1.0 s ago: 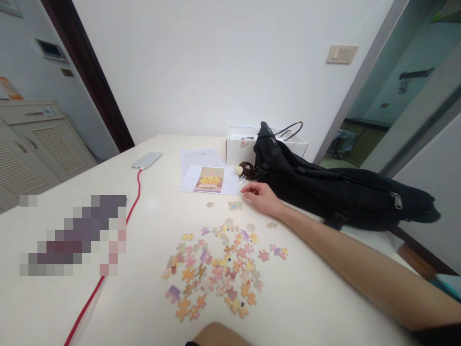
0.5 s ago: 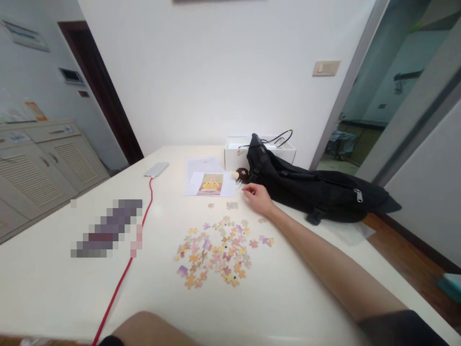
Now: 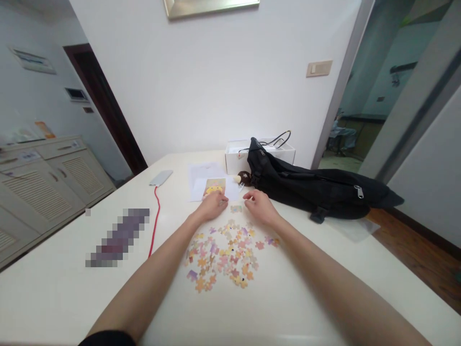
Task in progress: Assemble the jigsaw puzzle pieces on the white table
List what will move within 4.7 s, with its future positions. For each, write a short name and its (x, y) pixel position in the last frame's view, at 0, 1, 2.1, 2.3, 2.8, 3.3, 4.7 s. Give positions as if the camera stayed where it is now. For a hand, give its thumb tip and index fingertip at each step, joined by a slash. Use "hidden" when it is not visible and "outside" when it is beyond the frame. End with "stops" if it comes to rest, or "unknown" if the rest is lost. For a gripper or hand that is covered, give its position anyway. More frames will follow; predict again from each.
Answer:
small pinkish-beige puzzle piece: (221, 208) (231, 206) (232, 206) (232, 204) (232, 202) (234, 200) (236, 202)
right hand: (247, 200)/(242, 198) (242, 204)/(237, 205) (235, 207)/(241, 212) (236, 207)/(240, 210) (235, 206)/(235, 207) (237, 204)/(238, 206) (239, 206)/(242, 208)

